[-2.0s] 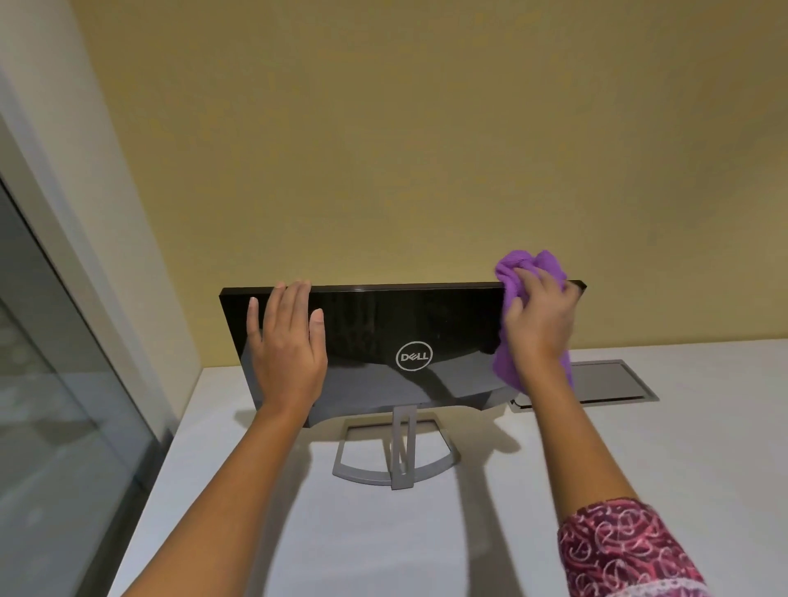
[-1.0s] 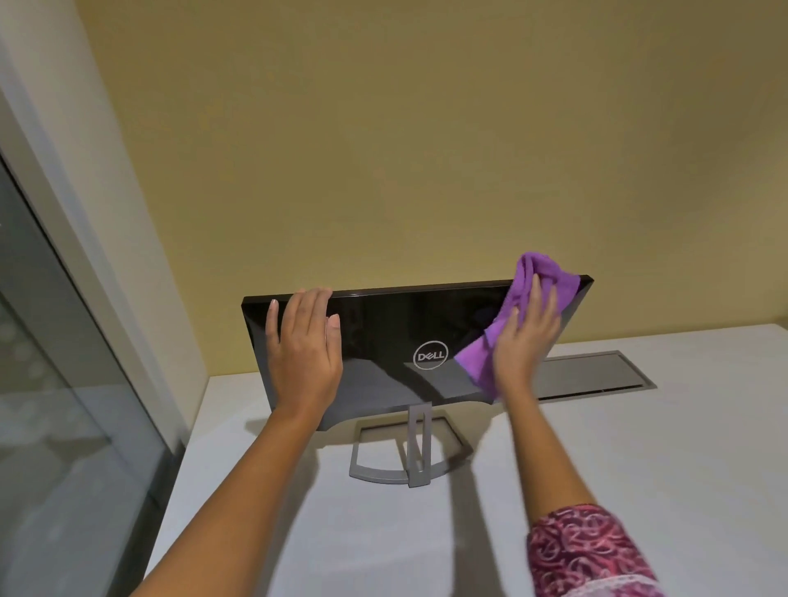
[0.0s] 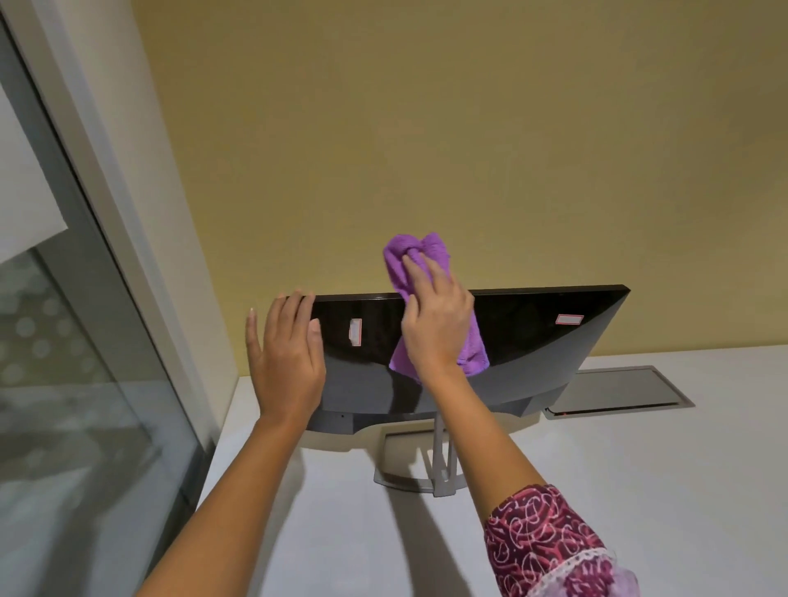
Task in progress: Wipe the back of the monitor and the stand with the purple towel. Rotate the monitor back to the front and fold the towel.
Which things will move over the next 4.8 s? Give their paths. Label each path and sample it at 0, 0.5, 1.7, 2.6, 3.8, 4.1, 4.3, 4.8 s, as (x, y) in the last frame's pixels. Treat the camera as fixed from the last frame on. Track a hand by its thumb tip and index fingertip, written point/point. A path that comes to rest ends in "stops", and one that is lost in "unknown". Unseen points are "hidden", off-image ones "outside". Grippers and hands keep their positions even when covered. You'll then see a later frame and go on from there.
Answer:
purple towel: (431, 302) (339, 328) (441, 318) (660, 316) (645, 481) (669, 512) (670, 511) (718, 548)
left hand: (307, 319)/(304, 294) (237, 338)/(286, 332) (269, 328)/(279, 311) (373, 304)/(356, 288) (489, 395)/(473, 361) (527, 411)/(508, 382) (542, 414)/(517, 385) (497, 316)/(481, 281)
right hand: (417, 297)/(408, 260) (337, 353)/(300, 330) (423, 318)/(419, 276) (634, 302)/(639, 276) (623, 444)/(617, 418) (643, 477)/(646, 449) (644, 493)/(645, 471) (629, 295)/(627, 273)

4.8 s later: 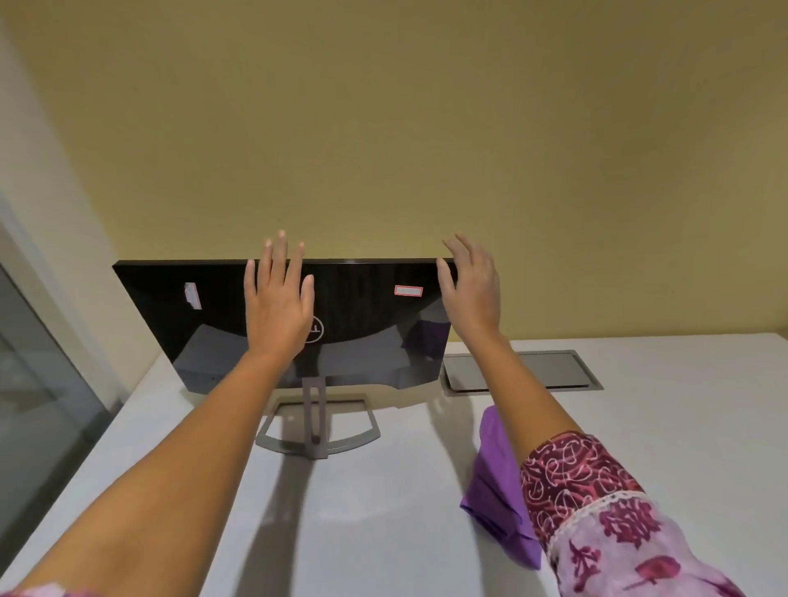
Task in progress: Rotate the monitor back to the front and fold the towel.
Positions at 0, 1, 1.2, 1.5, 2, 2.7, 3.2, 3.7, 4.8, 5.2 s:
black Dell monitor: (302, 324) (300, 328) (299, 336) (290, 345) (290, 348) (305, 354) (302, 361) (298, 360) (342, 333) (342, 334)
left hand: (305, 278)/(296, 247) (263, 258)/(261, 261) (268, 263)/(257, 279) (277, 268)/(251, 287) (268, 276)/(289, 267) (292, 264)/(304, 246) (299, 250)/(319, 241) (299, 243)/(318, 251) (293, 251)/(288, 258) (289, 260)/(289, 257)
right hand: (444, 262)/(450, 242) (404, 253)/(400, 248) (401, 256)/(392, 247) (389, 246)/(382, 242) (353, 241)/(383, 231) (310, 234)/(311, 239) (278, 259)/(309, 288) (260, 312)/(295, 320) (412, 251)/(415, 249) (418, 254)/(418, 251)

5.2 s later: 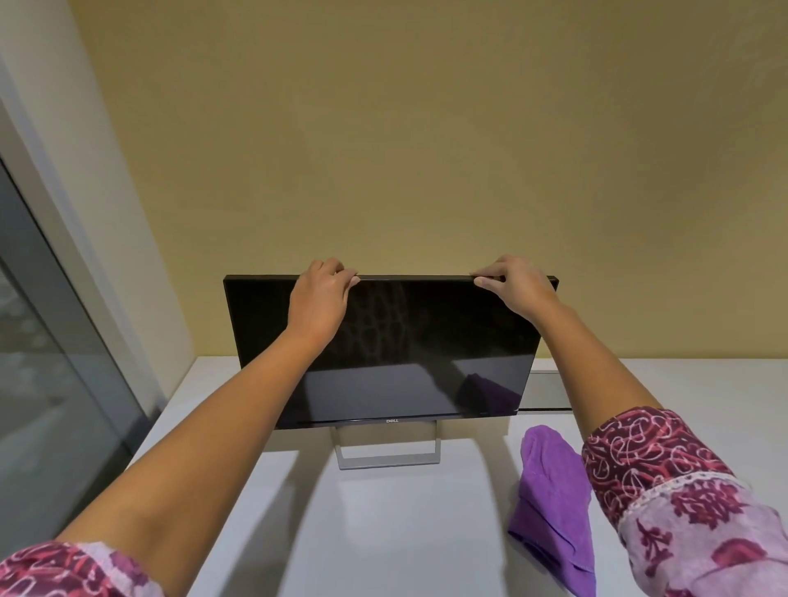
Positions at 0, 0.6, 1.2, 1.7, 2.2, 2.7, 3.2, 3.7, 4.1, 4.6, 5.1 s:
black Dell monitor: (389, 351) (385, 346) (362, 348) stops
purple towel: (553, 505) (553, 505) (553, 505) (558, 503) (562, 479) (600, 448) (681, 443) (661, 448) (635, 465) (609, 469) (609, 444)
left hand: (351, 277)/(348, 273) (350, 271)/(349, 263) (456, 406)/(450, 376) (520, 485)/(510, 469) (561, 430)/(540, 432) (591, 399)/(599, 404) (628, 421)/(618, 426) (608, 429)/(601, 422) (577, 418)/(566, 400) (594, 456)/(567, 450) (602, 430)/(566, 413)
right hand: (478, 275)/(475, 270) (477, 272)/(474, 267) (577, 397)/(582, 380) (564, 495)/(587, 490) (558, 439)/(552, 440) (609, 410)/(610, 388) (688, 402)/(689, 412) (657, 416)/(654, 429) (639, 425)/(639, 407) (597, 454)/(594, 436) (603, 427)/(587, 410)

